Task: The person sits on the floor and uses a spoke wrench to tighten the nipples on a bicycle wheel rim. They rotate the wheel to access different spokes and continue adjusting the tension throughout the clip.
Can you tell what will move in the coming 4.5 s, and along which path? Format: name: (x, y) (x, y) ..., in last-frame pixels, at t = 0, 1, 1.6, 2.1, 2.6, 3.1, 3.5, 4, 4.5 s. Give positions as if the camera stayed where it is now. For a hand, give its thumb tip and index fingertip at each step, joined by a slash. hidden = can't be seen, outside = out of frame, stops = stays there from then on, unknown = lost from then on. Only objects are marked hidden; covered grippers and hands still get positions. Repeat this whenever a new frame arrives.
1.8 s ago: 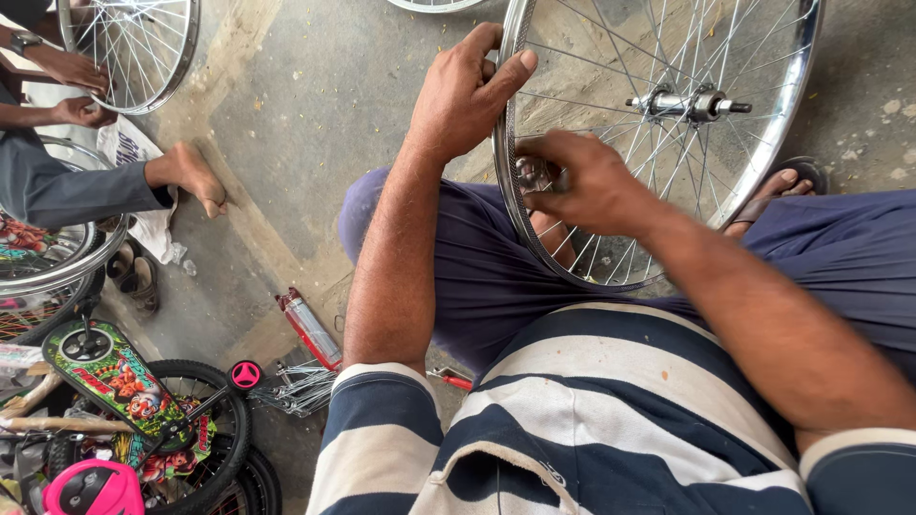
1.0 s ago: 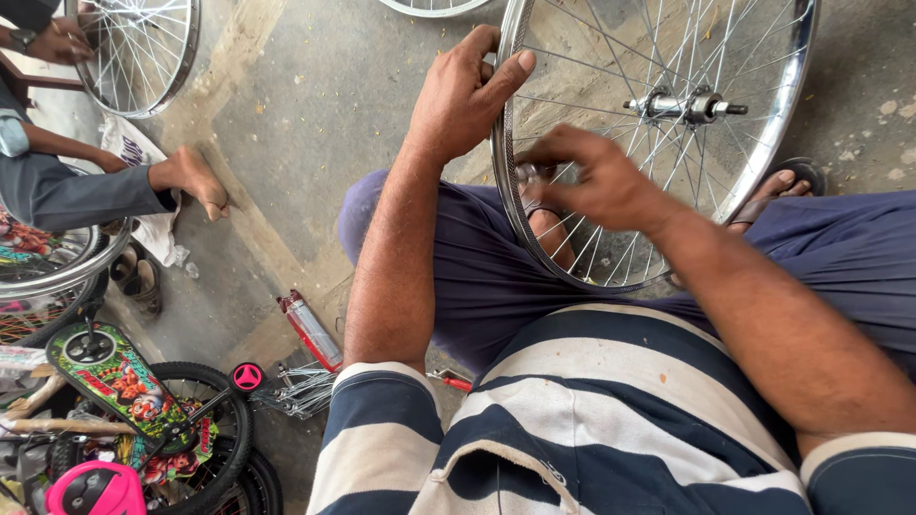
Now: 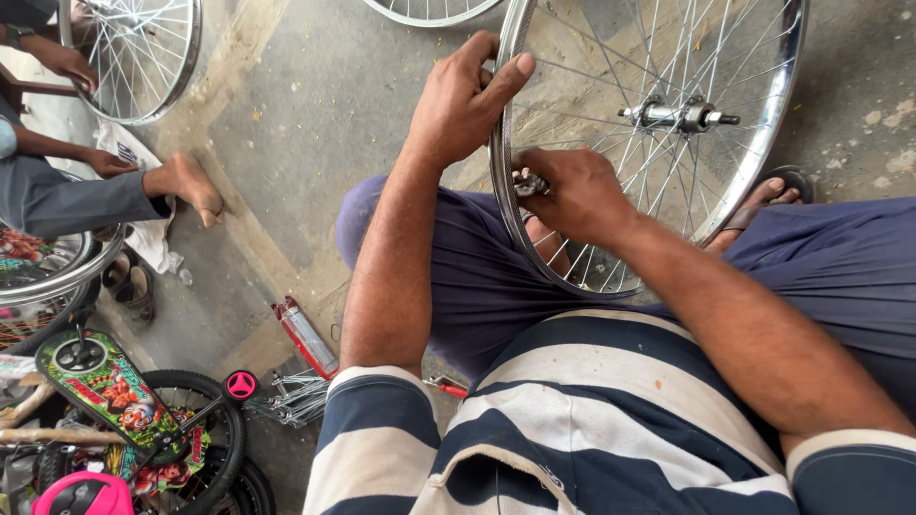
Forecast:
left hand: (532, 60)/(503, 67) (536, 29)/(514, 47) (516, 84)/(491, 78) (519, 69)/(496, 83) (524, 65)/(493, 84) (529, 62)/(498, 81) stops
right hand: (527, 196)/(526, 163) (524, 203)/(522, 179) (523, 190)/(522, 176) (515, 200)/(515, 169) (519, 196)/(526, 184) (527, 196)/(537, 162) (525, 194)/(528, 159) (517, 202)/(519, 170) (520, 191)/(522, 162)

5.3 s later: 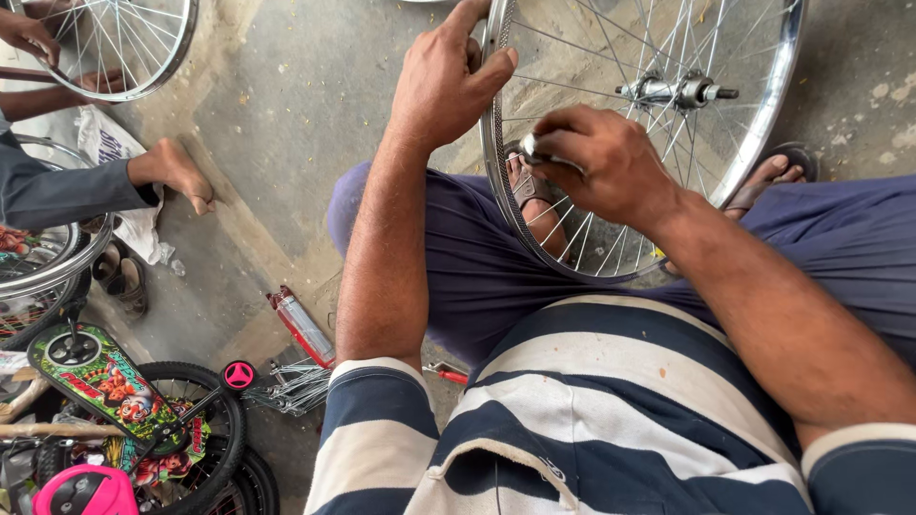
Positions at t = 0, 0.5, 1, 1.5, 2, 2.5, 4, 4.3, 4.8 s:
left hand: (506, 56)/(494, 2) (511, 56)/(496, 9) (513, 54)/(493, 3) (516, 51)/(496, 2) (514, 55)/(497, 6) (518, 55)/(498, 3) (514, 66)/(487, 64) stops
right hand: (535, 170)/(540, 151) (511, 176)/(519, 139) (513, 178)/(508, 142) (512, 181)/(512, 161) (520, 177)/(528, 149) (521, 180)/(521, 140) (529, 162)/(524, 154) (511, 181)/(511, 145) (517, 180)/(515, 147)

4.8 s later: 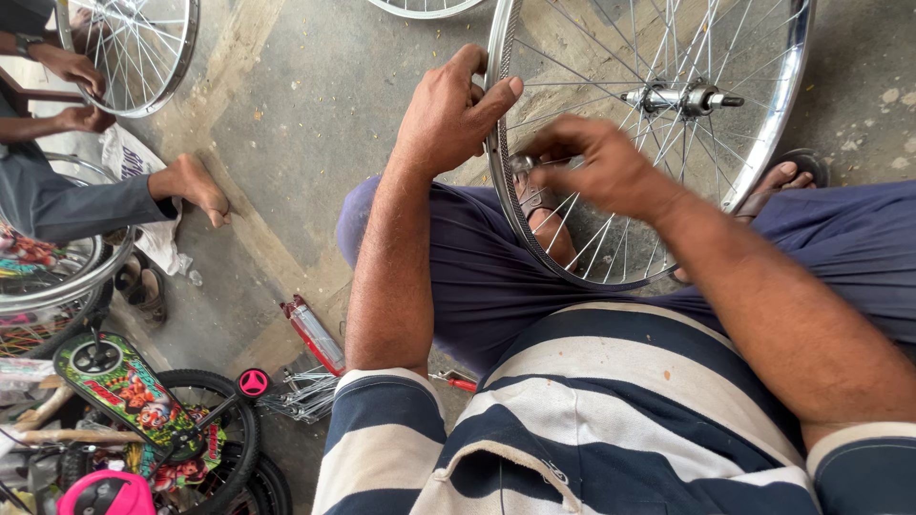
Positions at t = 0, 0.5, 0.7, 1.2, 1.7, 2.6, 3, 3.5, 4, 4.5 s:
left hand: (518, 78)/(492, 79) (525, 76)/(494, 75) (522, 79)/(493, 77) (524, 77)/(497, 75) (531, 73)/(496, 72) (533, 69)/(494, 78) outside (513, 92)/(490, 49) stops
right hand: (521, 191)/(519, 158) (519, 182)/(527, 163) (522, 191)/(521, 153) (524, 180)/(532, 167) (528, 184)/(544, 162) (527, 181)/(522, 151) (530, 198)/(539, 186) (516, 180)/(520, 165) (518, 186)/(520, 155) (518, 192)/(514, 160)

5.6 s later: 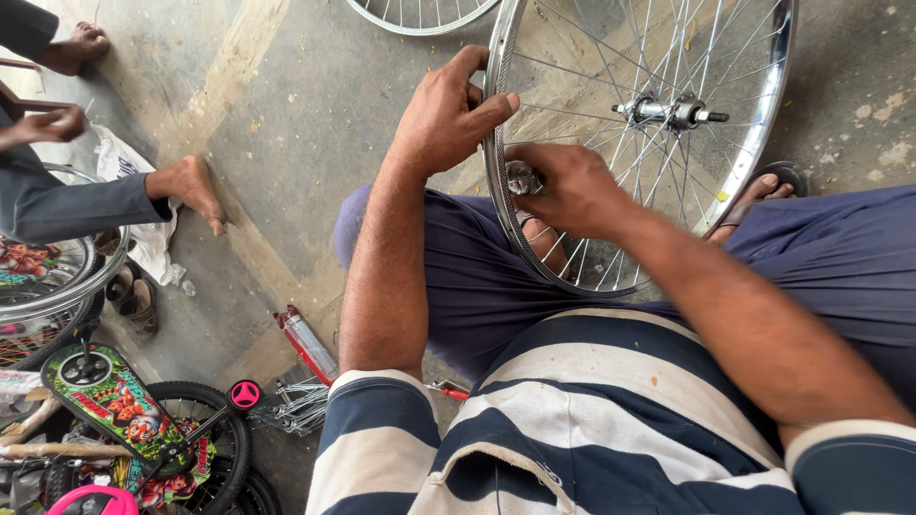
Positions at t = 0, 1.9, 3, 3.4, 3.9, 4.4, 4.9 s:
small round metal spoke wrench: (521, 177) (554, 194) (523, 179) stops
right hand: (516, 196)/(513, 162) (551, 208)/(543, 188) (520, 197)/(522, 163) (521, 196)/(519, 167) (513, 198)/(519, 179) (526, 199)/(528, 165) (514, 195)/(515, 178)

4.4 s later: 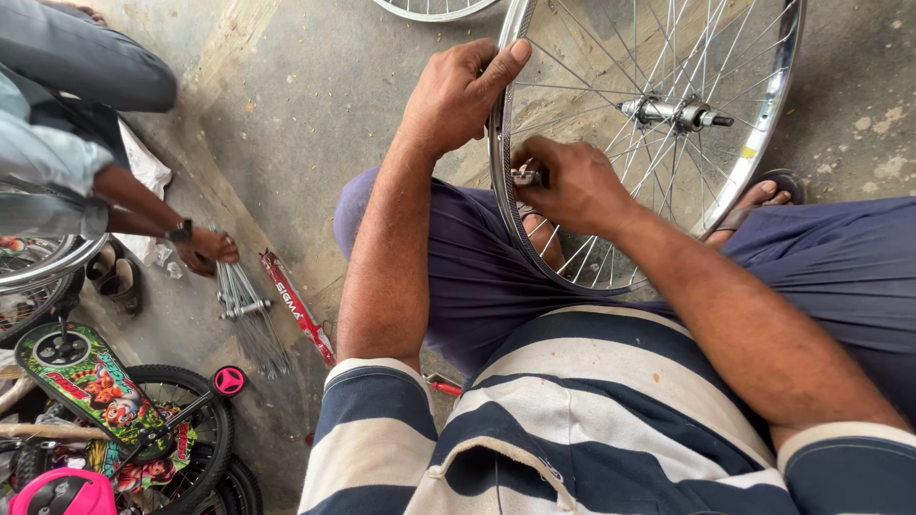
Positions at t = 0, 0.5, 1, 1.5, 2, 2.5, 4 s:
left hand: (522, 45)/(494, 94) (526, 43)/(498, 94) outside/(513, 11) (518, 84)/(496, 72) (523, 81)/(498, 77) (520, 81)/(497, 78) (527, 76)/(499, 76)
right hand: (528, 193)/(532, 159) (517, 189)/(519, 172) (528, 188)/(526, 175) (520, 173)/(520, 157) (520, 188)/(520, 148) (512, 187)/(514, 165) (522, 179)/(525, 162)

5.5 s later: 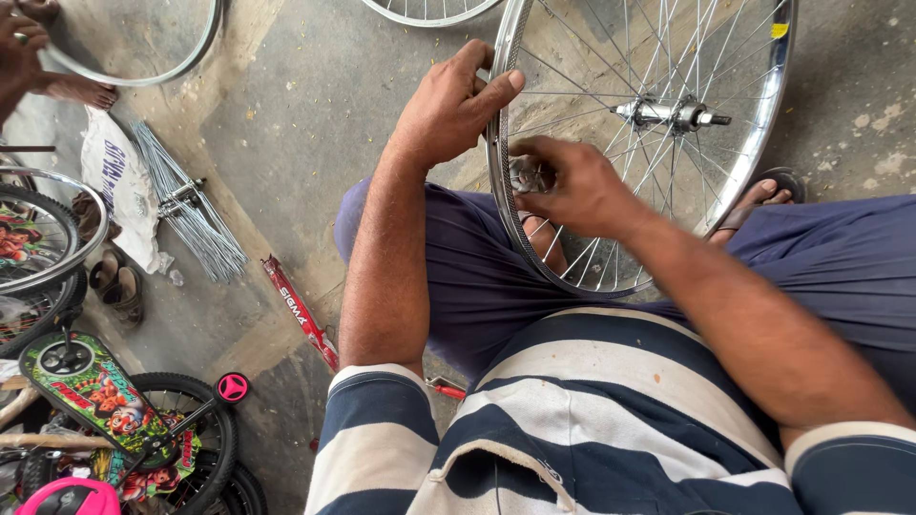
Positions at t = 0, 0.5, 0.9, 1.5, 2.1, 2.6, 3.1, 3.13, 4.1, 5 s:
small round metal spoke wrench: (525, 173) (523, 174) (526, 175) (523, 174) (530, 175) (553, 157) (521, 175) stops
left hand: (519, 77)/(496, 71) (521, 74)/(499, 73) (524, 73)/(499, 71) (524, 75)/(499, 70) (533, 55)/(502, 61) (521, 84)/(489, 65) (519, 51)/(493, 91) (520, 48)/(492, 86) (514, 43)/(486, 83) (519, 38)/(489, 83)
right hand: (523, 193)/(520, 160) (517, 190)/(521, 179) (519, 193)/(529, 175) (518, 197)/(519, 170) (526, 194)/(527, 158) (543, 179)/(546, 161) (523, 191)/(523, 170) (522, 193)/(526, 164) (521, 192)/(517, 156) (517, 192)/(520, 162)

